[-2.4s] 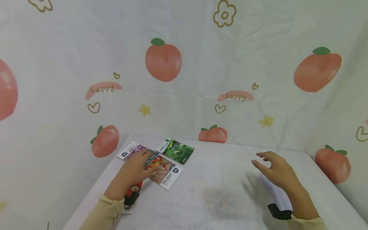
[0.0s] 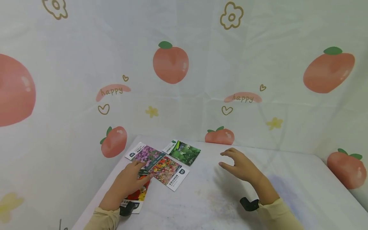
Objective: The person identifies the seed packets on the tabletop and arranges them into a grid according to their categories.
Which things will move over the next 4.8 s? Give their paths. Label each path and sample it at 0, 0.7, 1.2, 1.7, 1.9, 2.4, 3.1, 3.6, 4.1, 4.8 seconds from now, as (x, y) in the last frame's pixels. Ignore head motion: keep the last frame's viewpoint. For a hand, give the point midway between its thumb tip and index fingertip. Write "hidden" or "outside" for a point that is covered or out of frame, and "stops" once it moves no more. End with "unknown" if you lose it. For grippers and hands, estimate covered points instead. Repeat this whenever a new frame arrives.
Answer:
left hand: (146, 172) (145, 173) (145, 174) (145, 176) (144, 177) (144, 178) stops
right hand: (219, 161) (207, 162) (197, 165) (193, 166) (190, 166) (183, 166) (178, 166) (174, 167) (171, 169) (165, 171)

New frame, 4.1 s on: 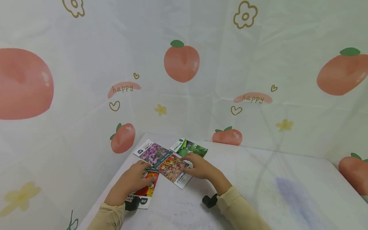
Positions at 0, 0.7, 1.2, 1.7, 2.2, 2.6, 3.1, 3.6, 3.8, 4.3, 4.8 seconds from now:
left hand: (151, 174) (150, 176) (151, 177) (151, 179) (151, 181) stops
right hand: (179, 167) (173, 169) (170, 171) (168, 173) (167, 174) (167, 174) (168, 175) (168, 176) stops

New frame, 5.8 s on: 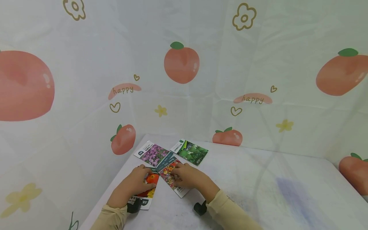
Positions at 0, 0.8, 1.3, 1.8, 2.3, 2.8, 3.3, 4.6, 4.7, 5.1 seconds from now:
multicolored flower seed packet: (175, 178) (177, 179) (178, 181) (179, 183) (180, 185) (181, 186) (182, 187) (184, 189) stops
right hand: (169, 182) (170, 184) (171, 186) (173, 188) (174, 190) (175, 191) (176, 193) (178, 195) stops

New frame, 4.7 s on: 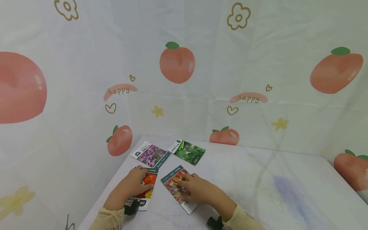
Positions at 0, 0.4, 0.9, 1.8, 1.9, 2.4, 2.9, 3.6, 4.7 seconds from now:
multicolored flower seed packet: (182, 189) (182, 189) (184, 190) (186, 191) (186, 191) (187, 191) (189, 192) (191, 192) (193, 194)
right hand: (175, 195) (176, 196) (178, 196) (180, 197) (181, 197) (182, 197) (183, 198) (185, 198) (188, 199)

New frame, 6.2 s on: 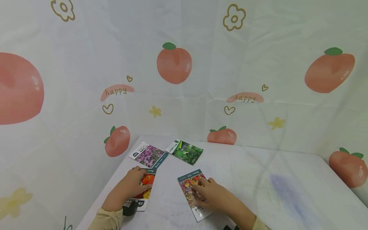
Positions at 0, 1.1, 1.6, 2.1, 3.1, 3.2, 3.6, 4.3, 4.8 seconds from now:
multicolored flower seed packet: (196, 194) (201, 196) (203, 197) (206, 198) (211, 200) (211, 199) (216, 201) stops
right hand: (191, 200) (197, 201) (199, 202) (201, 202) (206, 203) (207, 204) (211, 205) stops

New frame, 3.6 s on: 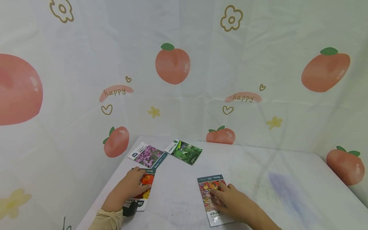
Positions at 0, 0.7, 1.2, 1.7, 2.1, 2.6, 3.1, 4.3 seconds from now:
multicolored flower seed packet: (215, 200) (217, 199) (218, 199) (220, 200) (221, 200) (225, 201) (228, 202) (241, 204)

